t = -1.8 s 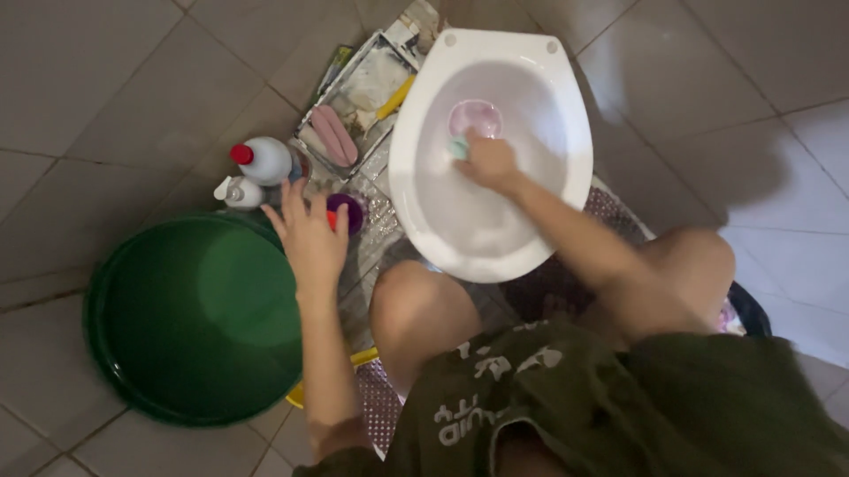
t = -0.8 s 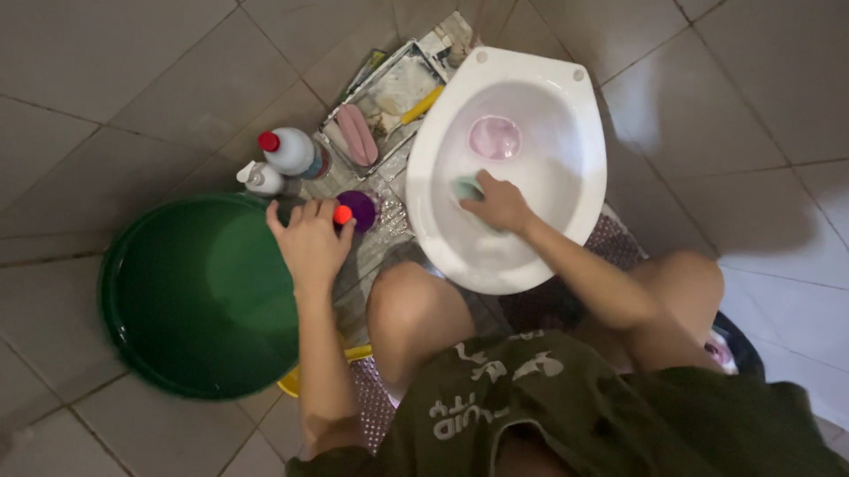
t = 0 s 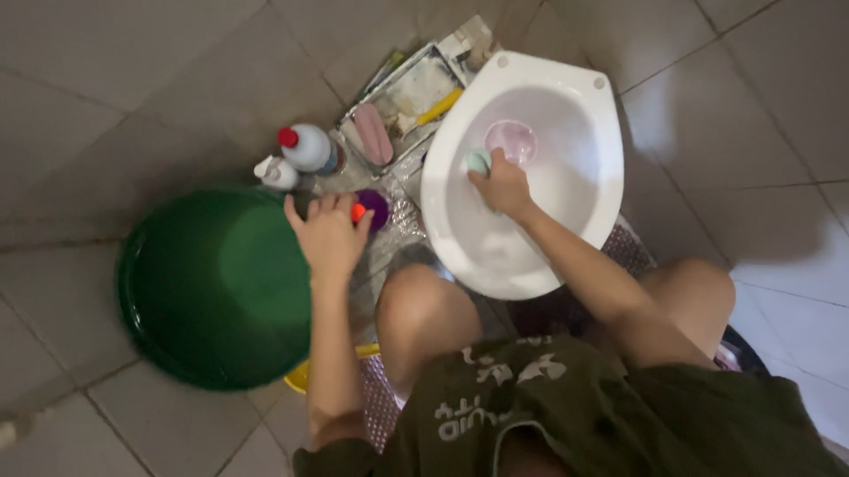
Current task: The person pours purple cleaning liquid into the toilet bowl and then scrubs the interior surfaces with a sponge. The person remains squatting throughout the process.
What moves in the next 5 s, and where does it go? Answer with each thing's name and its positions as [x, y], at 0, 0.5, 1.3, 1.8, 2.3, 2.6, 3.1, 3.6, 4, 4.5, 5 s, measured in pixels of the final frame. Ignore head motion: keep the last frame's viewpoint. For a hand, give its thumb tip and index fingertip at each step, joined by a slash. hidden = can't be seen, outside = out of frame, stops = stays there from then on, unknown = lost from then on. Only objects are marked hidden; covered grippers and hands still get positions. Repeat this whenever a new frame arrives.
mint green scrub brush: [479, 166] [471, 163] [479, 107] [477, 110] [512, 94] [529, 78] [541, 94] [567, 140] [578, 134] [513, 166] [516, 159]
left hand: [370, 209]/[351, 195] [416, 112]/[408, 100] [411, 111]/[409, 95] [415, 114]/[412, 92] [414, 107]/[410, 89] stops
right hand: [468, 173]/[488, 160] [467, 176]/[488, 164] [468, 123]/[477, 121] [469, 117]/[477, 115] [491, 108]/[497, 107] [499, 87]/[505, 88] [498, 114]/[489, 97] [530, 144]/[529, 143] [531, 138]/[529, 129] [525, 169]/[532, 162] [512, 169]/[526, 157]

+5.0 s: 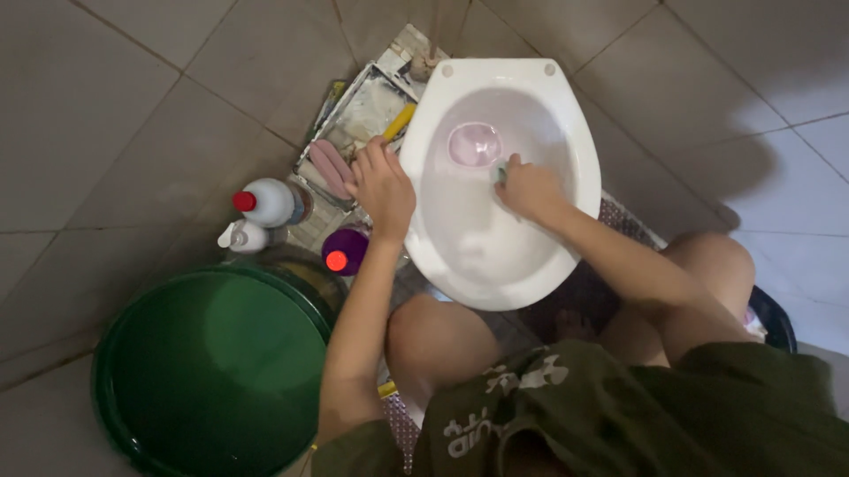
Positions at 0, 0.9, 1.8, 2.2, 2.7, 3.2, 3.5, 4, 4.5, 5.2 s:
mint green scrub brush: [500, 175] [460, 159] [449, 153] [452, 138] [455, 131] [461, 65] [444, 67] [443, 65] [445, 46] [449, 41]
right hand: [499, 185]/[510, 170] [472, 173]/[485, 154] [457, 121]/[449, 130] [457, 120]/[451, 128] [448, 148]/[453, 122] [445, 92]/[465, 62] [439, 79]/[457, 45] [437, 81]/[445, 46] [435, 85]/[449, 51] [435, 79]/[449, 42]

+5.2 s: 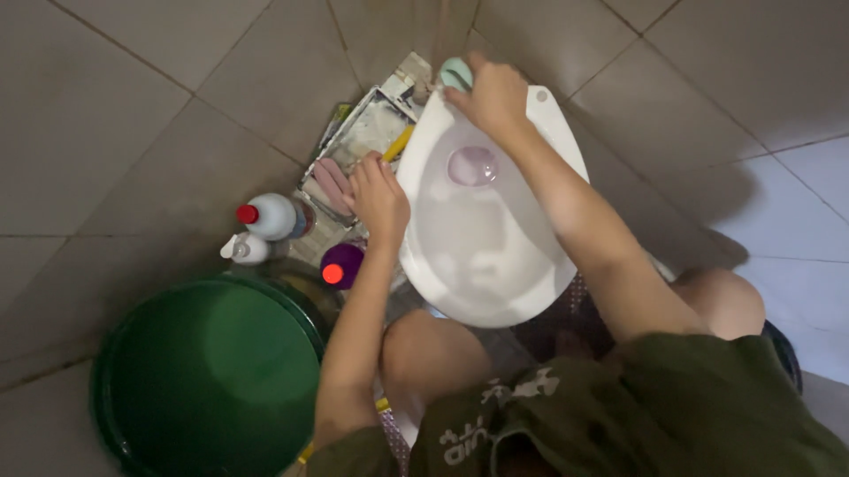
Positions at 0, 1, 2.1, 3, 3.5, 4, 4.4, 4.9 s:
mint green scrub brush: [455, 76] [446, 100] [429, 107] [498, 89] [527, 111] [533, 107] [547, 89] [551, 86]
right hand: [441, 111]/[455, 76] [441, 110]/[453, 74] [433, 110]/[442, 69] [495, 98]/[520, 68] [520, 118]/[541, 90] [525, 115]/[544, 85] [530, 109]/[548, 82] [529, 109]/[548, 82]

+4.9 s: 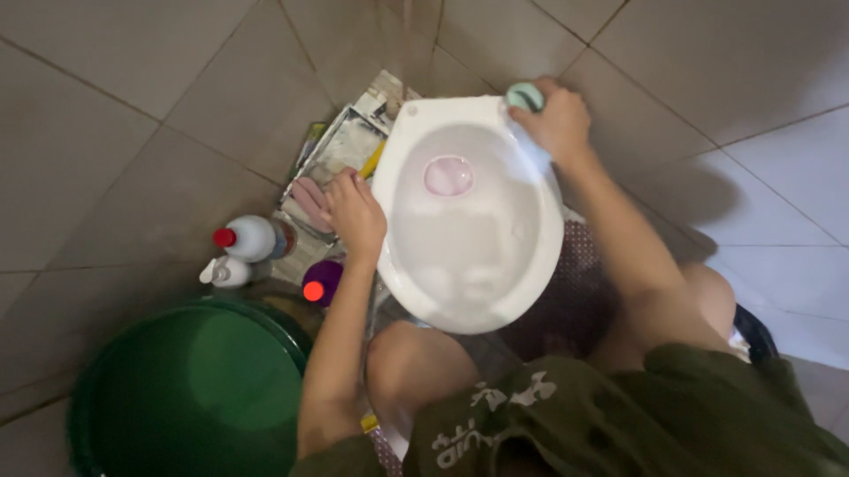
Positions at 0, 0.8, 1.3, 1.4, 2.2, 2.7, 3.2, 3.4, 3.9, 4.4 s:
mint green scrub brush: [525, 98] [537, 123] [532, 185] [545, 173] [523, 282] [537, 261] [439, 301] [425, 264] [413, 283] [403, 213]
left hand: [361, 180]/[356, 172] [362, 180]/[356, 171] [363, 185]/[356, 174] [364, 187]/[357, 176] [368, 193]/[362, 183] [368, 196]/[362, 186] [374, 192]/[369, 183] [374, 192]/[371, 184] [374, 192]/[372, 186] [334, 187]/[340, 184]
right hand: [506, 121]/[522, 95] [520, 147]/[538, 121] [523, 199]/[526, 169] [529, 201]/[538, 172] [531, 285]/[528, 257] [521, 297]/[529, 263] [442, 314]/[430, 283] [423, 285]/[424, 249] [417, 301]/[411, 268] [403, 202]/[414, 171]

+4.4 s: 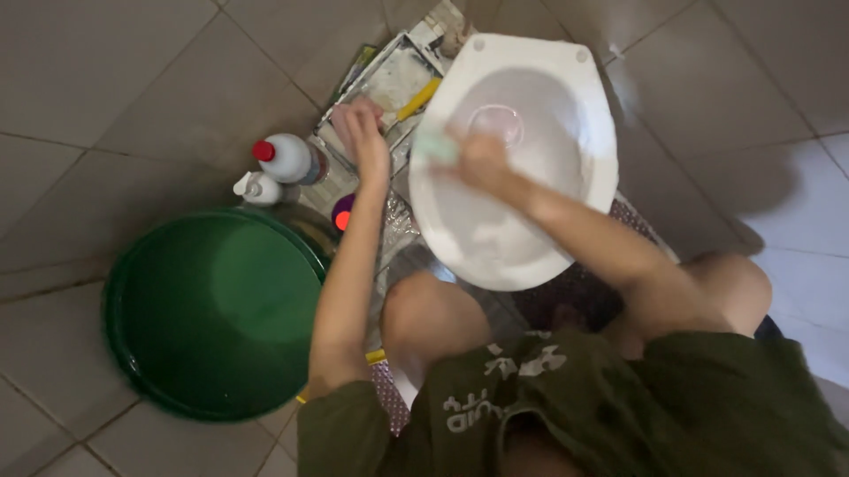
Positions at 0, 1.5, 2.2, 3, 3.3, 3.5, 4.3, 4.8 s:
mint green scrub brush: [435, 148] [470, 46] [469, 40] [446, 115] [464, 96] [518, 82] [487, 83] [542, 83]
left hand: [364, 112]/[370, 109] [421, 122]/[399, 106] [423, 124]/[404, 107] stops
right hand: [437, 137]/[454, 105] [462, 63]/[478, 30] [461, 58]/[481, 27] [442, 108]/[466, 73] [466, 89]/[496, 67] [484, 101]/[490, 101] [494, 104]/[496, 96] [509, 91]/[511, 89]

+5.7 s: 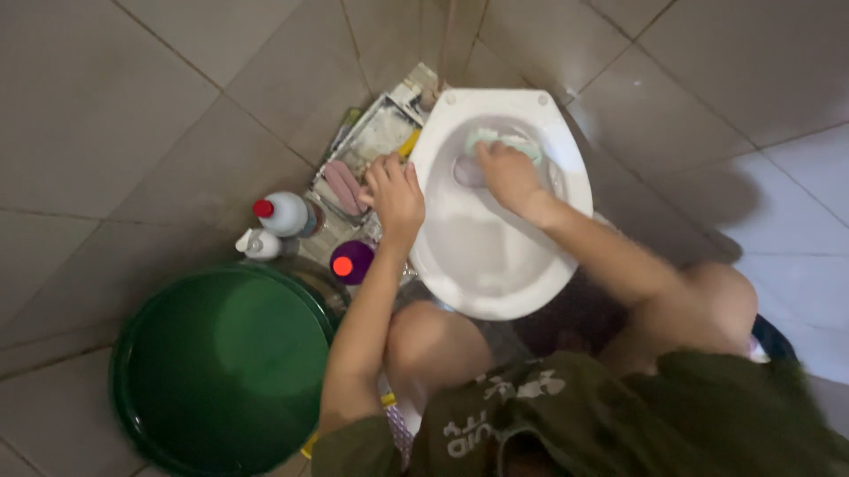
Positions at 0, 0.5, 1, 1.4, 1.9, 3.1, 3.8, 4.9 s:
mint green scrub brush: [504, 143] [555, 172] [526, 202] [500, 227] [464, 261] [455, 171] [450, 176] [499, 138]
right hand: [488, 161]/[485, 150] [516, 179]/[517, 176] [530, 192]/[532, 193] [533, 195]/[532, 191] [468, 275]/[479, 250] [448, 173]/[450, 173] [448, 174]/[452, 177] [479, 136]/[471, 153]

